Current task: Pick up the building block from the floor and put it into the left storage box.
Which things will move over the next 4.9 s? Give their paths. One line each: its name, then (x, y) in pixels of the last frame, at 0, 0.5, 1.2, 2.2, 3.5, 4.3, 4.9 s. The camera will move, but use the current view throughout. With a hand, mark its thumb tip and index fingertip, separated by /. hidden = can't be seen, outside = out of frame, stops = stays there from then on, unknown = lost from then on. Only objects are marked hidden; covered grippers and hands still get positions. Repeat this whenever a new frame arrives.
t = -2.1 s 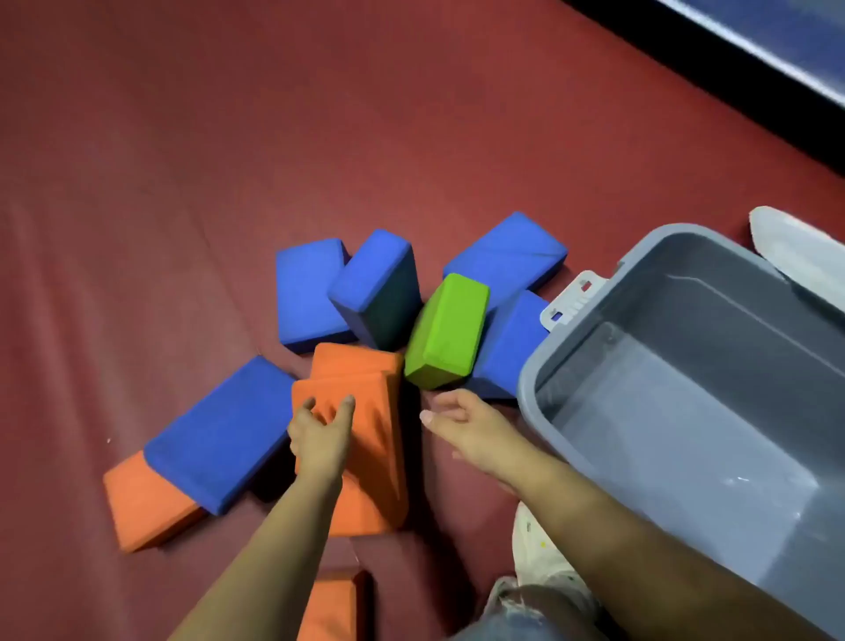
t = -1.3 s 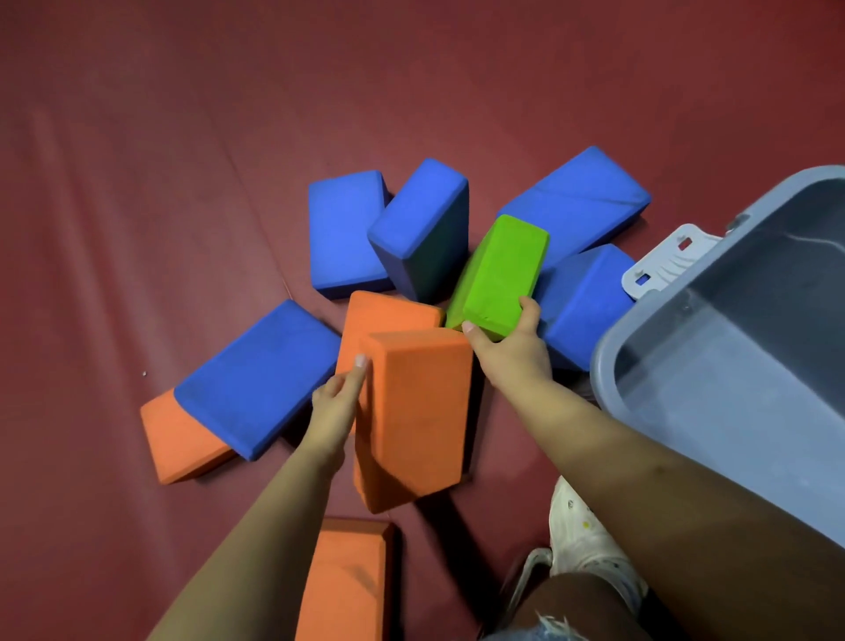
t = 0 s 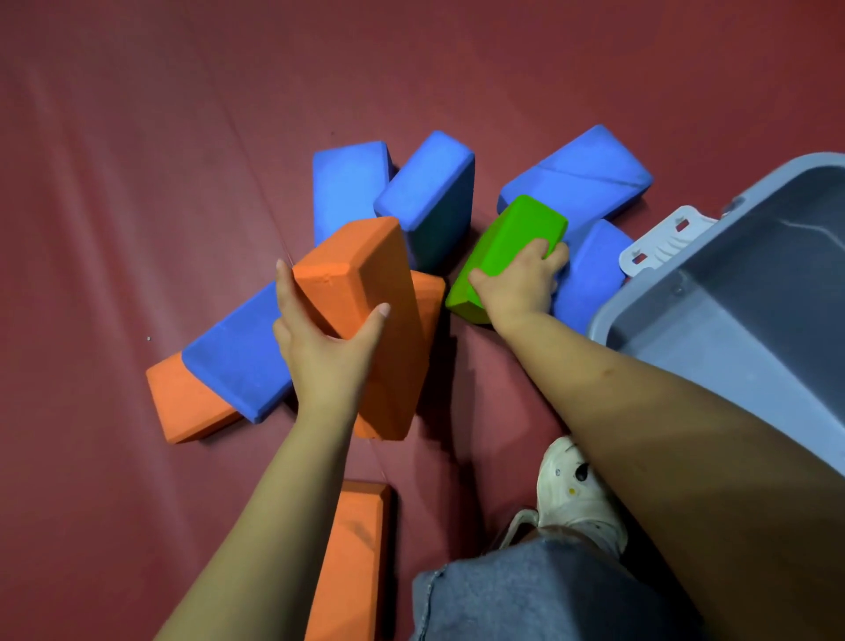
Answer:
orange foam block: (366, 324) (429, 208) outside (818, 330) stops
green foam block: (507, 255) (667, 133) outside outside stops
blue foam block: (429, 197) (429, 197) (429, 197) (429, 197) (446, 195) outside outside
blue foam block: (590, 272) (590, 272) (590, 272) (533, 268) (544, 202) outside outside
left hand: (385, 304)/(276, 259) (491, 221)/(238, 77) outside (433, 309)/(390, 281) (455, 231)/(402, 209) outside outside/(814, 370)
right hand: (471, 268)/(530, 246) (678, 194)/(764, 167) outside (505, 273)/(547, 252) (517, 222)/(579, 177) outside outside

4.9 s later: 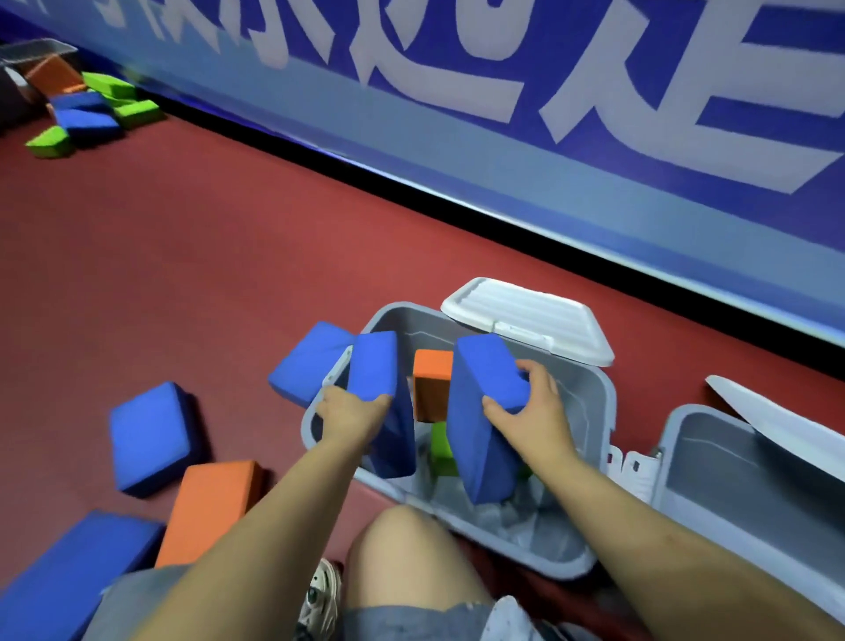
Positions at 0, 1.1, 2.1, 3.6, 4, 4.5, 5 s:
blue foam block: (382, 399) (408, 438) stops
blue foam block: (485, 415) (378, 400) stops
blue foam block: (77, 575) (77, 575) (77, 575) (72, 454) (220, 353) (427, 319) (474, 392)
orange foam block: (211, 510) (211, 510) (191, 510) (142, 393) (317, 321) (536, 361) (562, 429)
left hand: (384, 395)/(339, 396) (101, 474)/(97, 466) (121, 559)/(154, 558) (75, 475)/(21, 505) (221, 372)/(170, 375) (436, 335)/(372, 312) (494, 393)/(428, 369)
right hand: (489, 400)/(512, 363) (170, 471)/(210, 437) (195, 526)/(232, 508) (171, 416)/(195, 364) (338, 353)/(368, 300) (532, 392)/(573, 352) (554, 453)/(598, 427)

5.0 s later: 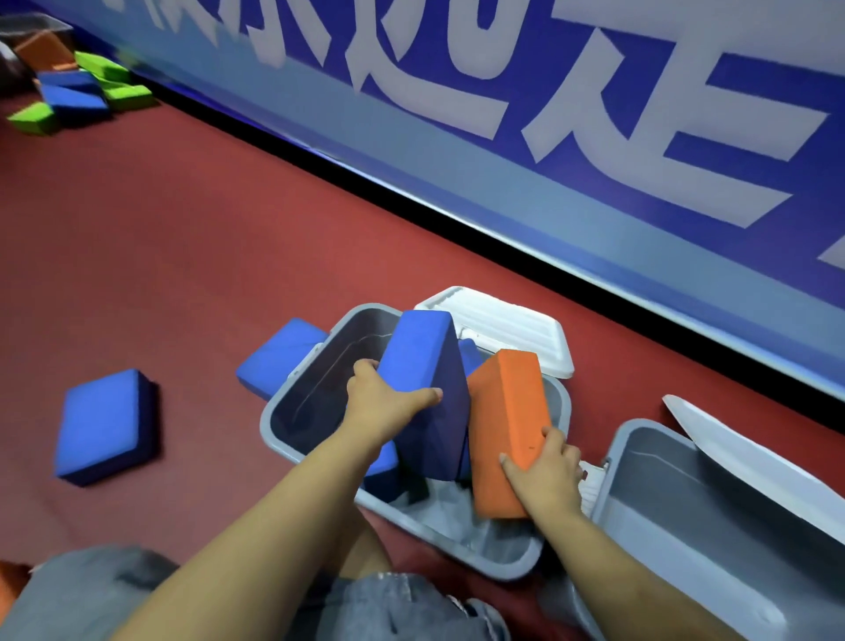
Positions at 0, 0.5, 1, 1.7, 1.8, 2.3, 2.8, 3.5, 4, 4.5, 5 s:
blue foam block: (425, 390) (376, 404) (336, 360) stops
orange foam block: (510, 431) (491, 472) (510, 496) stops
orange foam block: outside outside outside outside outside outside outside (45, 483) (91, 488) (75, 538) (90, 474)
orange foam block: (9, 585) (9, 585) (9, 585) (9, 585) (9, 585) (9, 585) (9, 585) (9, 585) outside outside outside
left hand: (442, 391)/(384, 365) (327, 414)/(313, 370) (195, 384)/(197, 379) outside outside outside outside outside outside outside outside
right hand: (502, 454)/(545, 432) (442, 431)/(454, 412) (248, 404)/(266, 376) outside/(39, 566) outside/(32, 599) outside/(36, 628) outside/(18, 592) (35, 502)/(52, 445) (62, 508)/(73, 453) (57, 553)/(45, 503) (38, 495)/(17, 428)

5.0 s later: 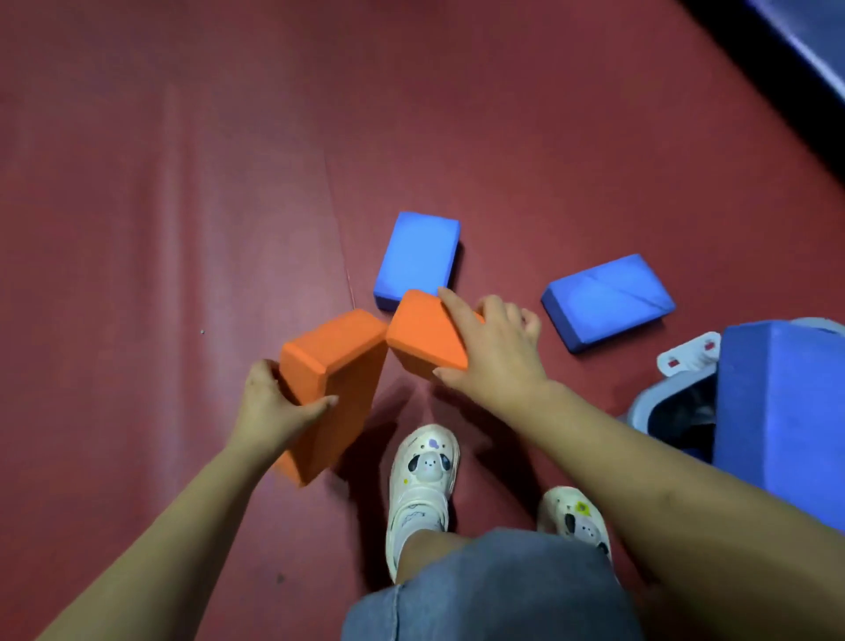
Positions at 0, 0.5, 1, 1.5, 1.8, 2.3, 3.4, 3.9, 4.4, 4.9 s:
orange foam block: (429, 334) (831, 310) outside outside outside outside outside stops
orange foam block: (330, 393) (602, 335) outside outside outside outside outside stops
blue foam block with a dark crease: (607, 301) (607, 301) (607, 301) (607, 301) (607, 301) (607, 301) (607, 301) (607, 301) (607, 301) (585, 289)
left hand: (333, 402)/(285, 373) (635, 372)/(547, 300) outside outside outside outside (840, 321)/outside (515, 255)/(543, 275) (539, 275)/(539, 291) (531, 263)/(541, 273)
right hand: (433, 366)/(444, 281) outside outside outside outside outside outside (576, 298)/(571, 310) (586, 316)/(589, 344) (555, 313)/(563, 328)

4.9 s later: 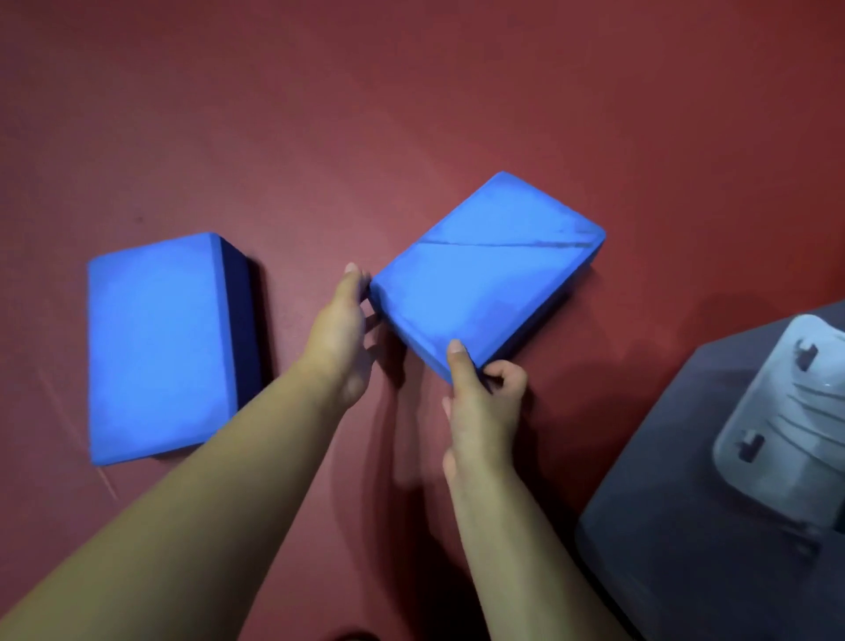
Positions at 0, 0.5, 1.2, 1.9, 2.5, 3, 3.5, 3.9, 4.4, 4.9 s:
blue foam block: (169, 346) (174, 338) (199, 316) (92, 339) hidden hidden hidden hidden hidden (587, 172)
blue foam block with a dark crease: (487, 275) (334, 300) (335, 288) (315, 285) hidden hidden hidden hidden hidden hidden
left hand: (366, 268)/(392, 283) (140, 365)/(107, 365) (152, 348)/(134, 324) (118, 460)/outside unknown
right hand: (451, 344)/(478, 365) (365, 368)/(407, 338) (344, 365)/(390, 310) (339, 348)/(424, 234) unknown

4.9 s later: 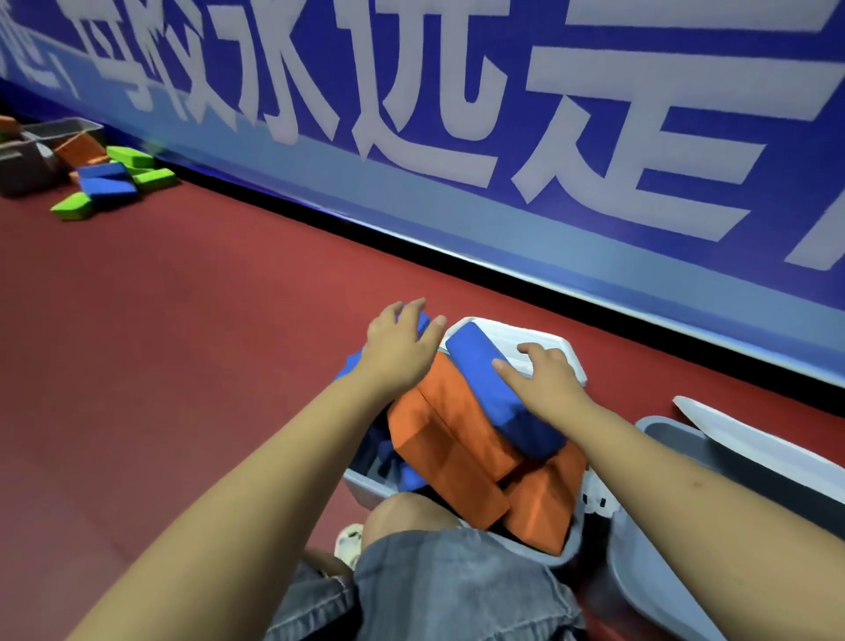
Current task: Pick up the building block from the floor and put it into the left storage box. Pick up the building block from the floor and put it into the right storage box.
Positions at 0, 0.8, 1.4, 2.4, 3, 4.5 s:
orange foam block: hidden outside outside outside outside (783, 576)
left hand: (443, 315)/(422, 296) (722, 415)/(695, 396) outside outside outside (821, 577)/(830, 596)
right hand: (495, 363)/(518, 345) (764, 506)/(779, 507) outside outside outside outside

